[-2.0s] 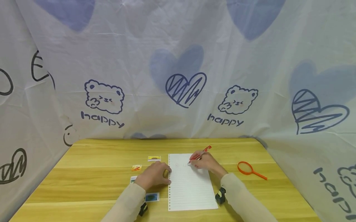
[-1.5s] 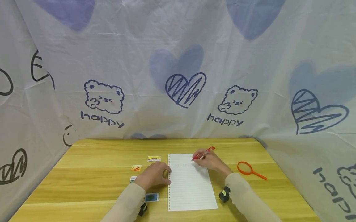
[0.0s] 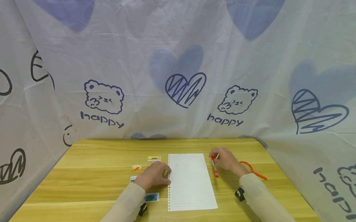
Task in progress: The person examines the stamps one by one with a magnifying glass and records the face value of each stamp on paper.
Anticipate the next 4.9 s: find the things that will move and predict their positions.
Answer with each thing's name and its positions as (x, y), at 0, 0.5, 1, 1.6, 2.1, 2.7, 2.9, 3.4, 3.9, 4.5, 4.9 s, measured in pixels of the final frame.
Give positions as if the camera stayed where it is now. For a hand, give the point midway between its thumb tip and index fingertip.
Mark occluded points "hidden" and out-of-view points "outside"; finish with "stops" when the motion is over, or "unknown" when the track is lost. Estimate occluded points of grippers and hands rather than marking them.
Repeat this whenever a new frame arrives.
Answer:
red pen: (215, 167) (219, 170) (222, 172) stops
right hand: (210, 156) (215, 159) stops

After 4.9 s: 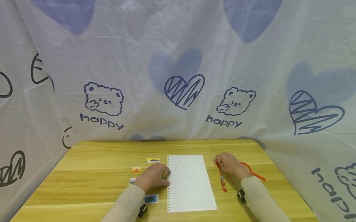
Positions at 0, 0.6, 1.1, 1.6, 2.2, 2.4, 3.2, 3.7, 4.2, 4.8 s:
left hand: (170, 176) (166, 169) (152, 157) stops
right hand: (215, 162) (216, 159) (225, 159) (231, 160) (233, 162) (233, 162) (239, 163) (247, 166) (250, 171) (250, 171)

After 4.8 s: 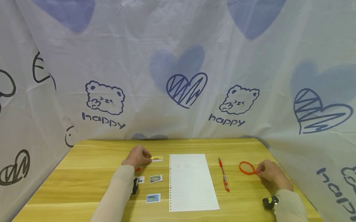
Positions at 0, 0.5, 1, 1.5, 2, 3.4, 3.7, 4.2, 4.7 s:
orange magnifying glass: (254, 171) (248, 168) (233, 160) (214, 155) (199, 153) (173, 153) (171, 155) (169, 156) (168, 157)
right hand: (253, 170) (247, 167) (233, 160) (215, 154) (201, 152) (176, 152) (174, 152) (173, 153) (172, 153)

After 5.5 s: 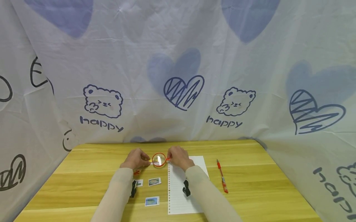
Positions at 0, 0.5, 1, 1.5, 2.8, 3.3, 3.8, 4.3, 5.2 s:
orange magnifying glass: (166, 160) (166, 160) (166, 161) (166, 161) (181, 158) (202, 161) (224, 161) (237, 163) (247, 167)
right hand: (169, 156) (170, 157) (169, 158) (169, 158) (183, 157) (204, 160) (224, 161) (236, 163) (248, 166)

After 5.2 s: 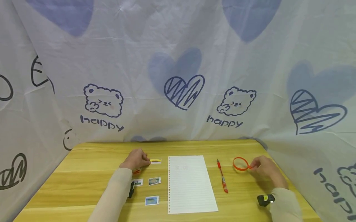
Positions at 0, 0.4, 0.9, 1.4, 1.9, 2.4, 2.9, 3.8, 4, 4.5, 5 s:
red pen: (222, 176) (222, 176) (222, 176) (222, 176) (222, 176) (222, 176) (222, 176) (220, 177) (219, 178) (216, 173) (210, 166)
orange magnifying glass: (248, 166) (251, 170) (252, 174) stops
left hand: (150, 160) (150, 160) (150, 160) (150, 160) (152, 158) (161, 159) (170, 171) (171, 177) stops
right hand: (248, 166) (252, 170) (252, 172) (253, 174) (248, 165) (227, 161) (217, 165) (218, 166) (217, 167) (215, 163) (210, 160)

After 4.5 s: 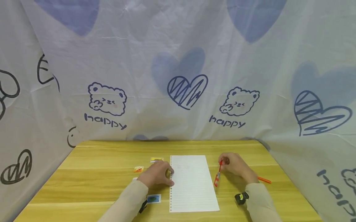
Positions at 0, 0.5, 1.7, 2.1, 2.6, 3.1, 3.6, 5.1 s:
red pen: (219, 173) (213, 166) (208, 152) (206, 154) (205, 155) (206, 157) stops
right hand: (217, 163) (212, 159) (201, 157) (198, 158) stops

